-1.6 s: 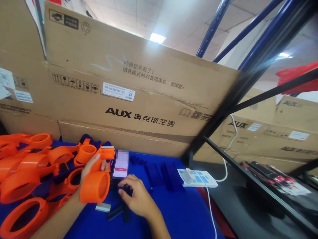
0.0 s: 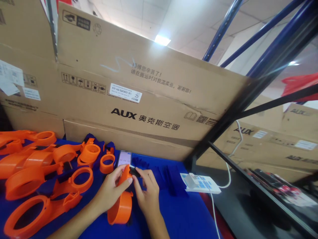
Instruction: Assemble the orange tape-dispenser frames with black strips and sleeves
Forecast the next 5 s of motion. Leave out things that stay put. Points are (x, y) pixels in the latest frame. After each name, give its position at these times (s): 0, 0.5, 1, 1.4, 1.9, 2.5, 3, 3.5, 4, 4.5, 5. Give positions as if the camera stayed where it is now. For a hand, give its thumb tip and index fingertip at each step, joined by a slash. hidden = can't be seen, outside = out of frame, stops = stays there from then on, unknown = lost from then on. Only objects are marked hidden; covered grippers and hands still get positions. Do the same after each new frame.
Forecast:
orange tape-dispenser frame: (121, 199) (116, 197) (116, 194) (115, 194) (116, 196) (118, 199) (119, 201) (121, 201) (121, 200) (118, 203) (122, 207)
silver metal blade: (119, 155) (123, 162) (121, 160) (121, 160) (123, 161) hidden hidden (127, 167) (127, 167) stops
black plastic strip: (134, 171) (123, 166) (121, 163) (121, 164) (122, 165) (124, 168) (125, 168) (127, 171) (126, 169) (125, 169) (129, 173)
small blue plastic clip: hidden hidden hidden hidden (144, 171) (141, 177) (136, 175) (135, 173) (134, 172) (134, 173) (139, 173)
left hand: (132, 177)/(133, 166) (123, 165)/(121, 166) (121, 163)/(118, 165) (121, 164)/(118, 165) (122, 166)/(119, 167) (124, 167)/(122, 171) (125, 167)/(125, 171) (128, 169)/(127, 173) (127, 169)/(126, 173) (125, 168)/(124, 174) (129, 172)/(128, 174)
right hand: (136, 176)/(135, 167) (136, 177)/(134, 168) (139, 178)/(140, 167) (140, 172)/(138, 167) (142, 171)/(140, 166) (140, 172)/(138, 167) (139, 175)/(138, 167) (136, 175)/(136, 168) (136, 175)/(136, 172) (138, 179)/(136, 173) (140, 177)/(139, 177)

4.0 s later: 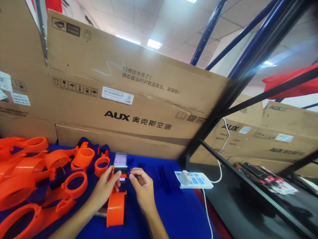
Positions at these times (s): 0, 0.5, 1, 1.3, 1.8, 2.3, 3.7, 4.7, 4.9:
orange tape-dispenser frame: (116, 201) (113, 205) (117, 208) (115, 210) (109, 192) (103, 189) (114, 202) (111, 204) (112, 204)
black plastic strip: (121, 171) (120, 171) (124, 174) (124, 175) (111, 161) (106, 159) (119, 168) (121, 172) (120, 173)
small blue plastic clip: (129, 173) (128, 173) (133, 173) (134, 181) (145, 176) hidden (127, 175) (128, 177) (128, 178)
left hand: (122, 170)/(120, 174) (119, 169)/(119, 176) (124, 173)/(123, 176) (123, 174)/(123, 178) (110, 162)/(110, 167) (106, 160)/(108, 167) (119, 169)/(118, 174) (122, 171)/(119, 175) (122, 175)/(121, 175)
right hand: (131, 175)/(130, 172) (132, 179)/(130, 173) (134, 177)/(133, 177) (131, 181)/(131, 174) (138, 173)/(137, 174) (123, 195)/(123, 191) (130, 178)/(129, 174) (129, 180)/(127, 170) (128, 181)/(126, 170)

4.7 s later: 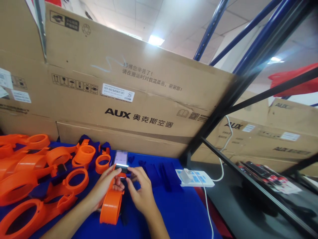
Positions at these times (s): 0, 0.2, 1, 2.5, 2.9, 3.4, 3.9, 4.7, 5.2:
orange tape-dispenser frame: (112, 200) (112, 201) (111, 202) (111, 203) (111, 202) (111, 213) (119, 209) (117, 201) (114, 194)
black plastic strip: (121, 169) (121, 170) (120, 171) (117, 170) (117, 170) (122, 181) (128, 175) hidden hidden
small blue plastic clip: (129, 175) (129, 175) (126, 176) (124, 176) (125, 177) (128, 190) (127, 182) (121, 171) hidden
left hand: (122, 169)/(119, 172) (122, 173)/(121, 173) (122, 173)/(122, 173) (121, 174)/(119, 177) (125, 175)/(123, 172) (125, 195)/(132, 170) (129, 185)/(132, 172) (122, 172)/(127, 168) (114, 165)/(123, 163)
right hand: (129, 178)/(127, 168) (128, 179)/(127, 168) (128, 179)/(126, 170) (128, 179)/(124, 174) (128, 180)/(124, 174) (131, 185)/(126, 168) (131, 181)/(135, 169) (140, 170)/(136, 164) (153, 177)/(156, 166)

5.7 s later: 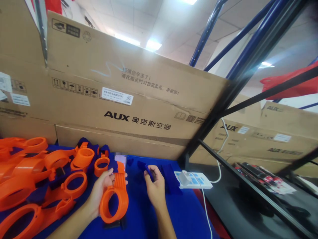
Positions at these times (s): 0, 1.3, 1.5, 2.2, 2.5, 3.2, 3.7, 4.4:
orange tape-dispenser frame: (115, 198) (123, 192) (124, 193) (124, 192) (124, 192) (122, 178) (117, 175) (116, 175)
blue plastic sleeve: (151, 174) (132, 175) (132, 176) (132, 176) (132, 175) (132, 181) (126, 184) (125, 183)
left hand: (115, 168)/(123, 168) (121, 175)/(118, 162) (122, 176)/(119, 162) (121, 175)/(118, 162) (122, 175)/(118, 162) (117, 179)/(116, 162) (121, 177)/(115, 162) (119, 174)/(116, 162)
right hand: (146, 169)/(146, 168) (132, 179)/(132, 169) (131, 179)/(131, 169) (131, 180)/(130, 170) (130, 179)/(130, 170) (126, 187)/(131, 171) (119, 191)/(124, 178) (121, 190)/(126, 175)

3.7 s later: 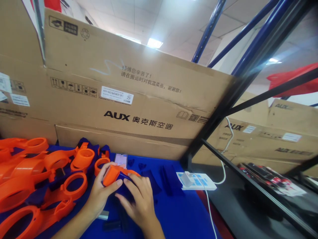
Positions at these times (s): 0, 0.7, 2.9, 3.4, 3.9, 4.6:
orange tape-dispenser frame: (117, 177) (115, 176) (49, 218) stops
orange tape-dispenser frame: (31, 222) (31, 222) (15, 230) (59, 214) (97, 199) (132, 186)
left hand: (121, 178)/(115, 163) (119, 176)/(116, 163) (35, 225)/(40, 209) unknown
right hand: (119, 193)/(124, 180) (121, 192)/(126, 177) (113, 201)/(111, 191) (91, 224)/(78, 222) (116, 191)/(111, 181) (136, 172)/(124, 170)

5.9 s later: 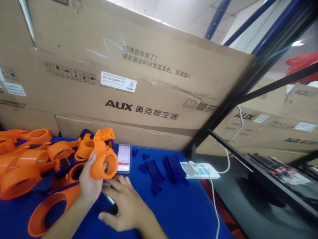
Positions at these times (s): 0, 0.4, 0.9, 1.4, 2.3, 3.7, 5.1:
orange tape-dispenser frame: (104, 157) (107, 159) (111, 162) (113, 163) (113, 173) (115, 195) (120, 199)
silver metal blade: hidden hidden hidden (126, 179) (136, 164) (139, 162) (128, 162)
left hand: (96, 153)/(100, 148) (101, 153)/(103, 148) (106, 155)/(108, 149) (109, 156)/(111, 148) (116, 163)/(114, 159) (122, 161)/(121, 169) (125, 166)/(124, 173)
right hand: (101, 216)/(99, 188) (117, 193)/(115, 194) (111, 193)/(107, 185) (129, 181)/(128, 175) (139, 167)/(138, 170) (141, 165)/(139, 164) (135, 174)/(135, 155)

